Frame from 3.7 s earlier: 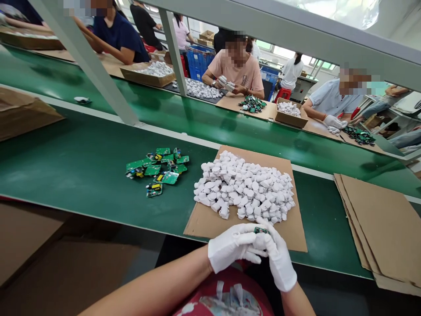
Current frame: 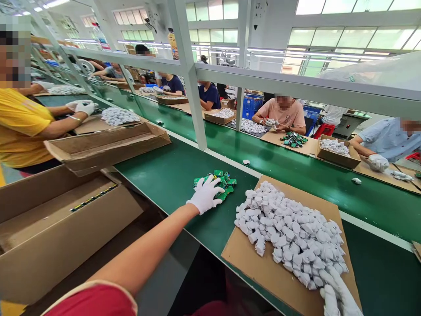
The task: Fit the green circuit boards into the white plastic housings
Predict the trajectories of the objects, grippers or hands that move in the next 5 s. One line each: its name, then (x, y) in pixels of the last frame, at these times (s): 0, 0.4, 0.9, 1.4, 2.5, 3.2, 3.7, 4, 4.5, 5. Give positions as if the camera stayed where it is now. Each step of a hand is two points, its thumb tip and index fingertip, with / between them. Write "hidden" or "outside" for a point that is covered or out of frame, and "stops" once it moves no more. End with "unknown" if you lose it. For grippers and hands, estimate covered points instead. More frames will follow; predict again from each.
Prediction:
green circuit board: (220, 193) (254, 204) (301, 282) (300, 283) (301, 282) (302, 283) (302, 283) (302, 283) (306, 280) (303, 276)
white plastic housing: hidden hidden hidden hidden hidden hidden hidden hidden (323, 304) (307, 289)
left hand: (219, 200)/(223, 193) (234, 195)/(240, 197) (294, 272)/(297, 285) (295, 274)/(298, 286) (294, 274)/(296, 284) (296, 276)/(298, 287) (295, 277)/(297, 287) (296, 278)/(297, 287) (302, 277)/(307, 284) (308, 290)/(312, 288)
right hand: (325, 284)/(324, 268) (356, 298)/(352, 285) (332, 285)/(334, 279) (326, 282)/(330, 270) outside/(335, 304) outside/(333, 306) outside/(338, 302) outside/(347, 300) outside/(330, 309) (316, 308)/(310, 291)

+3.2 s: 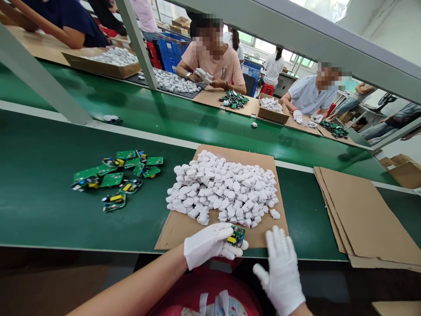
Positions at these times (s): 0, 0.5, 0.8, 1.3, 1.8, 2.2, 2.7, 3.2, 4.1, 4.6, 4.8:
green circuit board: (236, 236) (235, 236) (235, 236) (241, 230) (240, 228) (239, 229) (240, 228) (246, 231) (238, 229) (241, 235) (239, 237)
white plastic housing: hidden hidden hidden (258, 238) (246, 234) (247, 231) (245, 233) (245, 238) stops
left hand: (237, 229)/(241, 235) (236, 230)/(240, 236) (236, 231)/(240, 235) (241, 227)/(247, 229) (245, 236)/(251, 231) (248, 235)/(249, 238) (252, 236)/(248, 239) (247, 229)/(254, 239) (250, 235)/(246, 242) (242, 231)/(248, 238) (241, 238)/(250, 236)
right hand: (260, 259)/(270, 231) (266, 249)/(273, 226) (275, 239)/(279, 222) (265, 244)/(264, 238) (253, 243)/(248, 234) (254, 238)/(246, 229) (251, 238)/(245, 235) (243, 236)/(244, 220) (241, 256)/(238, 227) (248, 233)/(249, 212) (247, 234)/(246, 214)

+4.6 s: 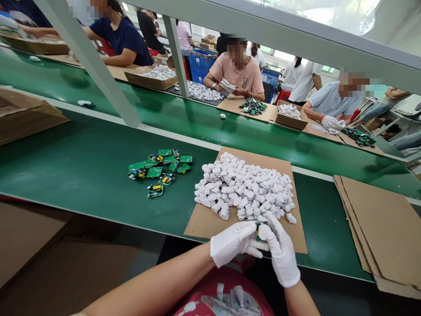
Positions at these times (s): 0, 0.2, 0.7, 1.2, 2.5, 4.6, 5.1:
green circuit board: (259, 232) (258, 233) (258, 236) (259, 233) (259, 227) (185, 128) (185, 128)
white plastic housing: (263, 232) (262, 234) (262, 237) (261, 239) (259, 235) (183, 126) (183, 126)
left hand: (262, 227)/(266, 235) (261, 233)/(268, 234) (260, 235)/(267, 236) (263, 239)/(269, 238) (265, 237)/(263, 241) (208, 140)/(205, 136) (183, 163)/(187, 156)
right hand: (265, 231)/(267, 212) (265, 232)/(264, 214) (264, 235)/(260, 215) (264, 231)/(259, 215) (266, 230)/(256, 219) unknown

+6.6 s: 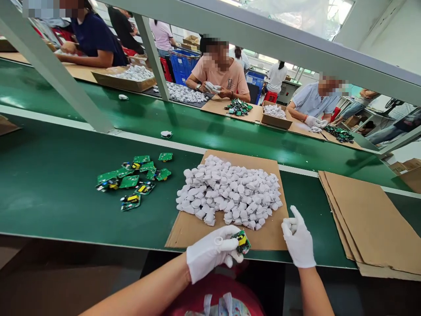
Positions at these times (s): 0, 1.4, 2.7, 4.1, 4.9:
green circuit board: (241, 242) (228, 232) (241, 228) stops
white plastic housing: (292, 225) (281, 222) (250, 234) (251, 233) (245, 237)
left hand: (242, 244)/(241, 241) (231, 225)/(236, 221) (245, 237)/(251, 220) (252, 232)/(256, 232) (250, 235)/(254, 238)
right hand: (285, 222)/(287, 211) (278, 228)/(276, 217) (254, 238)/(256, 235) (249, 239)/(257, 213) (244, 245)/(238, 234)

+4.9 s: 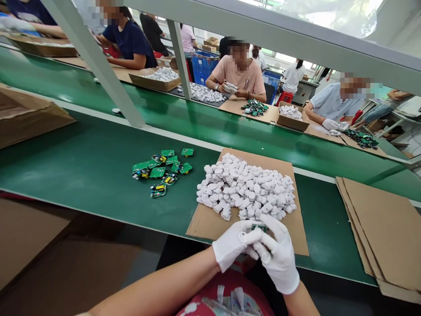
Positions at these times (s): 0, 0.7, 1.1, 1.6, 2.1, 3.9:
green circuit board: (260, 228) (260, 233) (258, 240) (258, 234) (258, 229) hidden
left hand: (268, 233)/(271, 237) (261, 232)/(265, 235) (258, 230)/(261, 234) (261, 236)/(266, 236) (265, 236)/(267, 242) unknown
right hand: (260, 242)/(255, 231) (269, 229)/(264, 214) (261, 234)/(257, 218) (260, 234)/(260, 213) (258, 232)/(252, 222) (261, 283)/(268, 226)

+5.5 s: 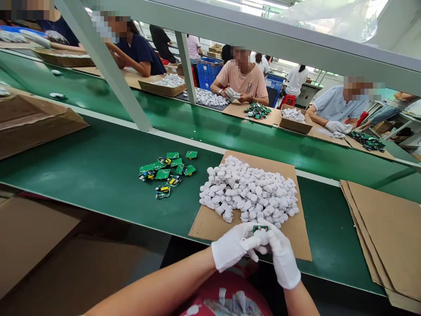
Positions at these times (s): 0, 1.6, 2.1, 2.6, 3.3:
green circuit board: (261, 229) (199, 135) stops
white plastic housing: (261, 237) (197, 133) stops
green circuit board: (191, 154) (191, 152) (207, 152) (264, 233) (261, 237)
left hand: (270, 241)/(271, 240) (194, 150)/(193, 148) (209, 151)/(212, 155) (261, 235)/(267, 235) (258, 238)/(266, 240)

